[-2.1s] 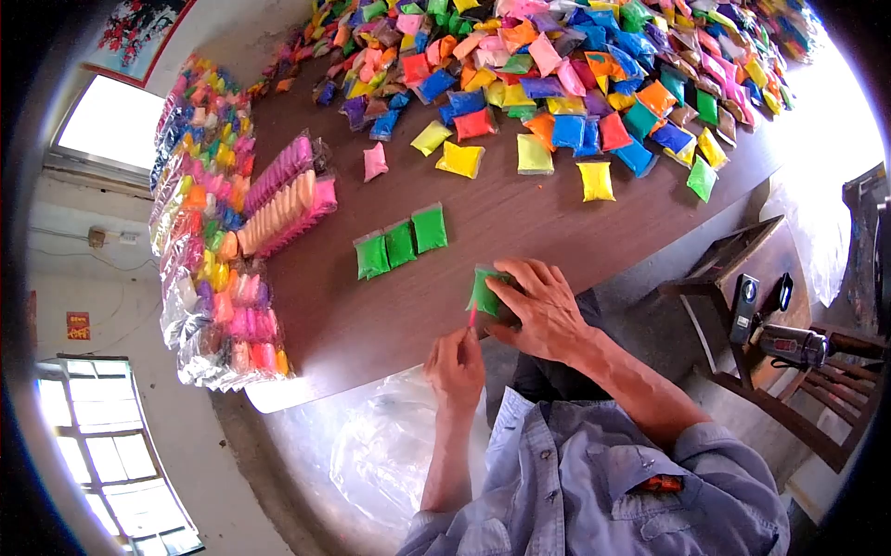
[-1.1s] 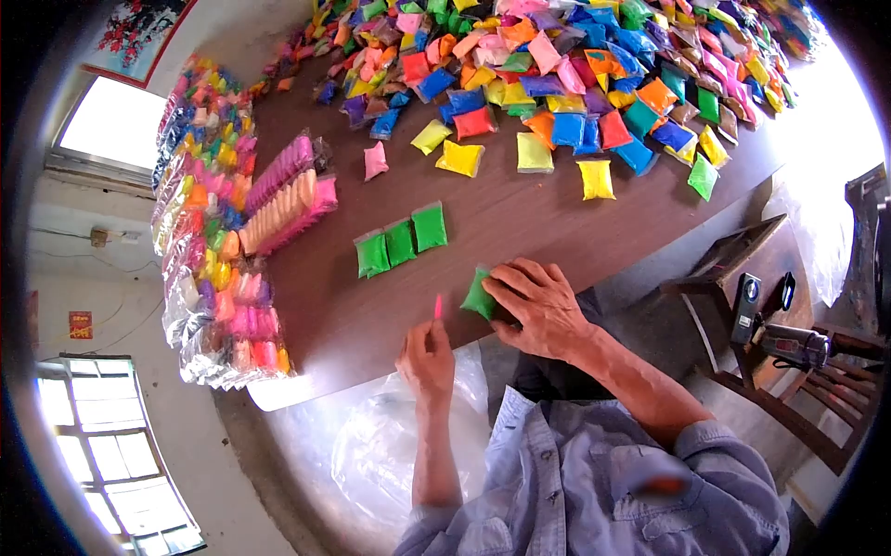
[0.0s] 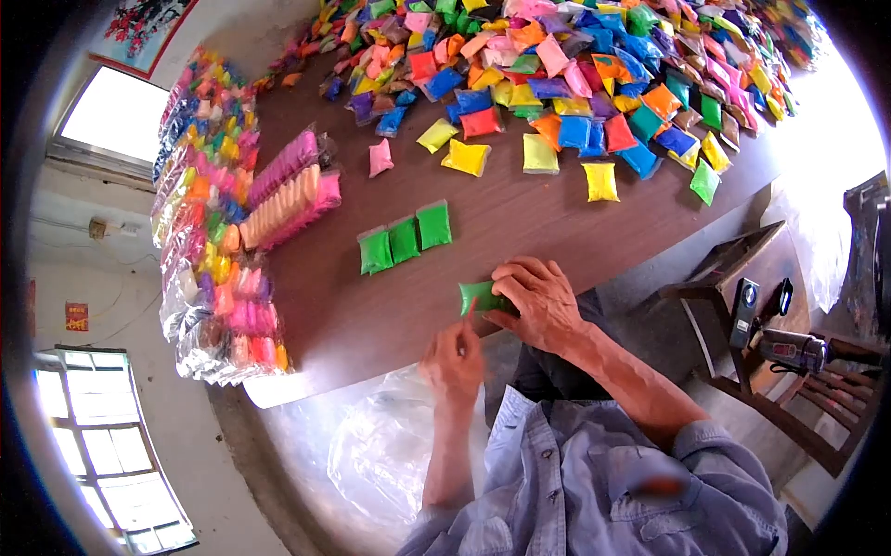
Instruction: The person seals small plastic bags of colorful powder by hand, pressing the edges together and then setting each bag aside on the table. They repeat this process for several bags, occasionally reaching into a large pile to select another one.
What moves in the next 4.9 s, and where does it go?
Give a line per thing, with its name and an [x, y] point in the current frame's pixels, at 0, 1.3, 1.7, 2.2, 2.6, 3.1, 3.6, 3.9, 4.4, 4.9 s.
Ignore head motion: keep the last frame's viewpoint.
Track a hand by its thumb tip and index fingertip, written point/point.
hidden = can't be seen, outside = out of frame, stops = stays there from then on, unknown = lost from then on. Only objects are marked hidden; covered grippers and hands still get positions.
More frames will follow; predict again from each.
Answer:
pink plastic knife: [471, 314] [468, 289] [446, 297] [441, 298] [462, 309] [425, 304] [362, 301] stops
left hand: [465, 327]/[464, 329] [465, 300]/[464, 305] [445, 313]/[443, 319] [440, 313]/[438, 317] [458, 317]/[457, 319] [428, 320]/[428, 321] [365, 310]/[364, 314] [364, 313]/[362, 317] stops
right hand: [498, 316]/[504, 293] [499, 318]/[502, 296] [498, 317]/[504, 296] [493, 310]/[500, 292] [491, 306]/[501, 293] [494, 305]/[501, 292] [490, 327]/[482, 294] [487, 325]/[481, 296] [479, 328]/[472, 297] [480, 315]/[467, 297]

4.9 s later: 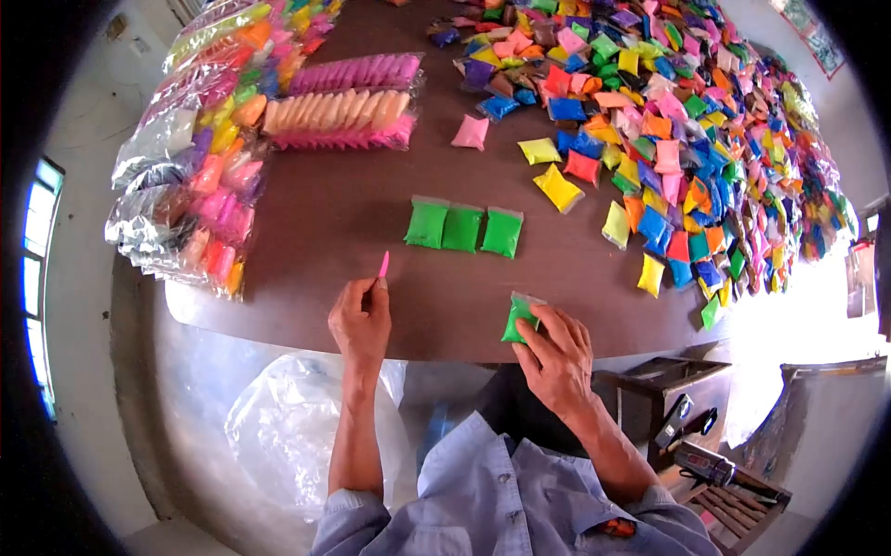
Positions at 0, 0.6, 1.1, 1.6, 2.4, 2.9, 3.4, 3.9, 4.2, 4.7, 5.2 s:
green powder bag: [521, 318] [488, 237] [465, 227] stops
green powder bag: [738, 264] [738, 264] [738, 264] [738, 264] [738, 264] [738, 264] [738, 264] [738, 264] [738, 264] [740, 260] [760, 256]
right hand: [521, 344]/[522, 323] [489, 267]/[488, 244] [465, 250]/[463, 230] [466, 249]/[462, 224] [554, 324]/[558, 311] [556, 325]/[561, 317] [556, 328]/[562, 319] [616, 330]/[624, 319] [713, 309]/[719, 302] [735, 264]/[743, 269] [753, 259]/[765, 264]

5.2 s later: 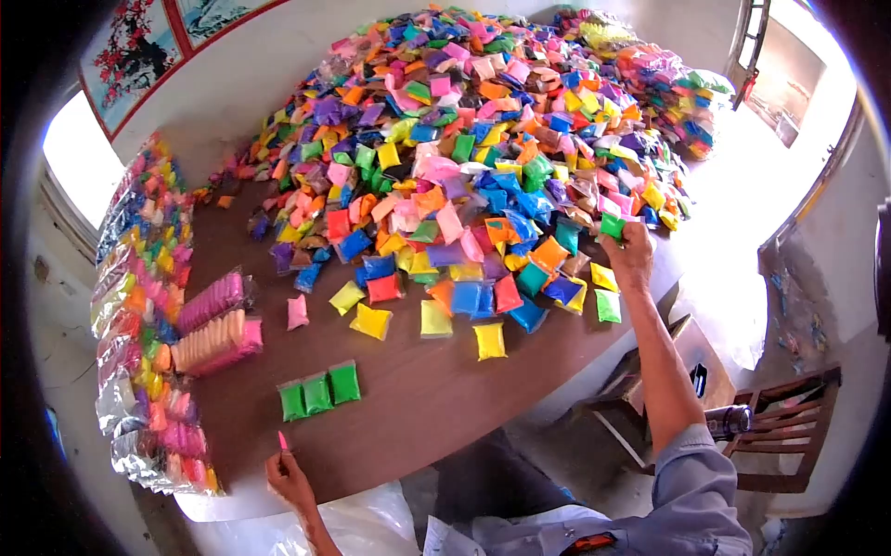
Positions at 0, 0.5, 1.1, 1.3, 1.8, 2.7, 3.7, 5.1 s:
pink plastic knife: [283, 442] [291, 446] [297, 458] stops
green powder bag: [611, 227] [481, 389] [410, 433] [396, 421] [404, 425] [403, 415] [411, 411] [401, 427]
left hand: [283, 453]/[284, 455] [292, 456]/[290, 459] [397, 434]/[401, 439] [392, 431]/[392, 426] [398, 431]/[402, 433] [400, 428]/[405, 433] [408, 429]/[406, 439] [390, 427]/[395, 436]
right hand: [604, 237]/[622, 229] [466, 401]/[474, 387] [422, 440]/[404, 417] [420, 427]/[413, 395] [412, 424]/[413, 412] [413, 417]/[418, 411] [419, 408]/[423, 408] [409, 429]/[408, 419]

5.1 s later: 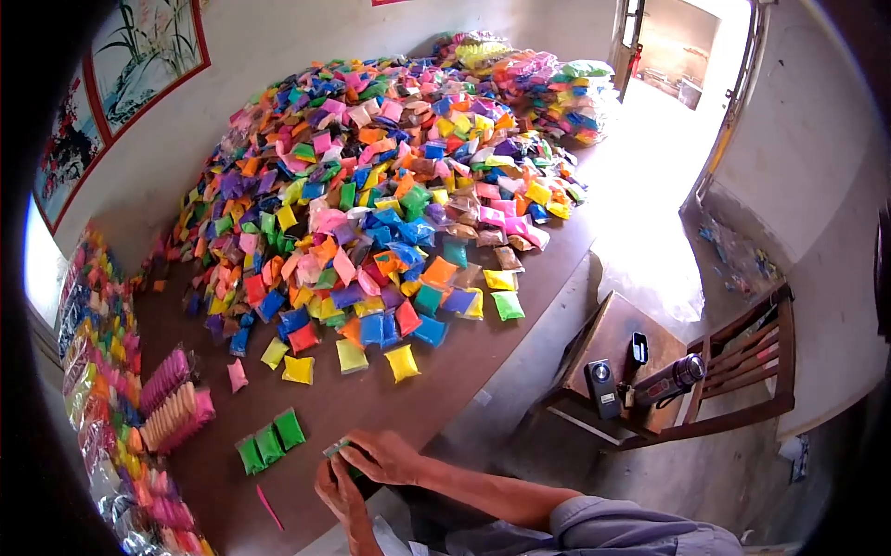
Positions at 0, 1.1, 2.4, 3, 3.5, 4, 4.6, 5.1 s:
left hand: [331, 457]/[340, 465] [335, 457]/[346, 465] [337, 456]/[350, 465] [340, 457]/[343, 475] [352, 458]/[342, 460] [344, 457]/[344, 454] stops
right hand: [346, 455]/[345, 447] [350, 448]/[348, 443] [346, 444]/[349, 431] [347, 443]/[347, 421] [343, 450]/[344, 431] [355, 445]/[354, 441] stops

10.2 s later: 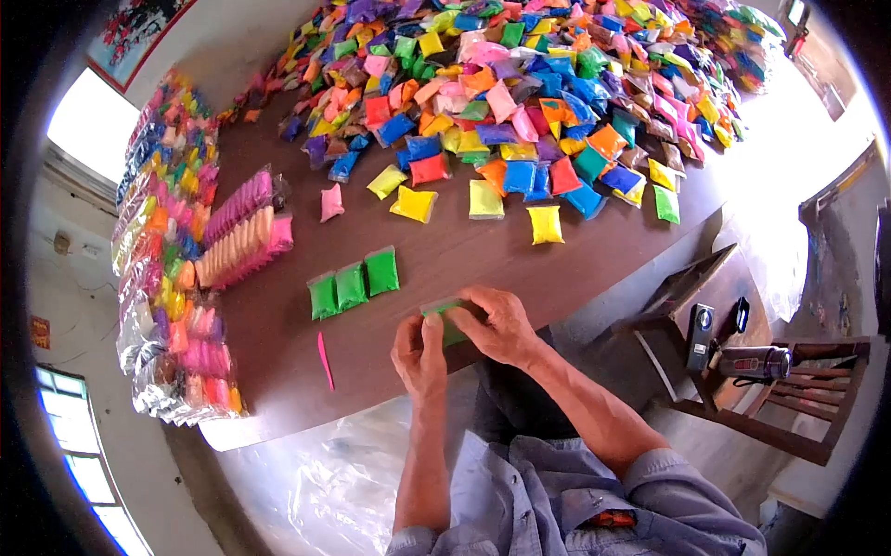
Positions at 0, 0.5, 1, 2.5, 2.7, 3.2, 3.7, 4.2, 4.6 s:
green powder bag: [447, 320] [447, 314] [448, 315] [531, 282] [528, 271] [522, 273] [534, 263] stops
left hand: [428, 316]/[435, 322] [432, 309]/[440, 317] [431, 308]/[442, 322] [528, 270]/[523, 266] [529, 261]/[522, 252] [519, 253]/[519, 253] [526, 261]/[516, 259] [530, 264]/[515, 264] [526, 262]/[512, 267]
right hand: [451, 314]/[457, 305] [456, 310]/[463, 305] [459, 313]/[465, 305] [544, 265]/[545, 263] [545, 253]/[544, 252] [539, 252]/[539, 253] [551, 249]/[546, 252] [555, 249]/[550, 254] [560, 253]/[552, 259]

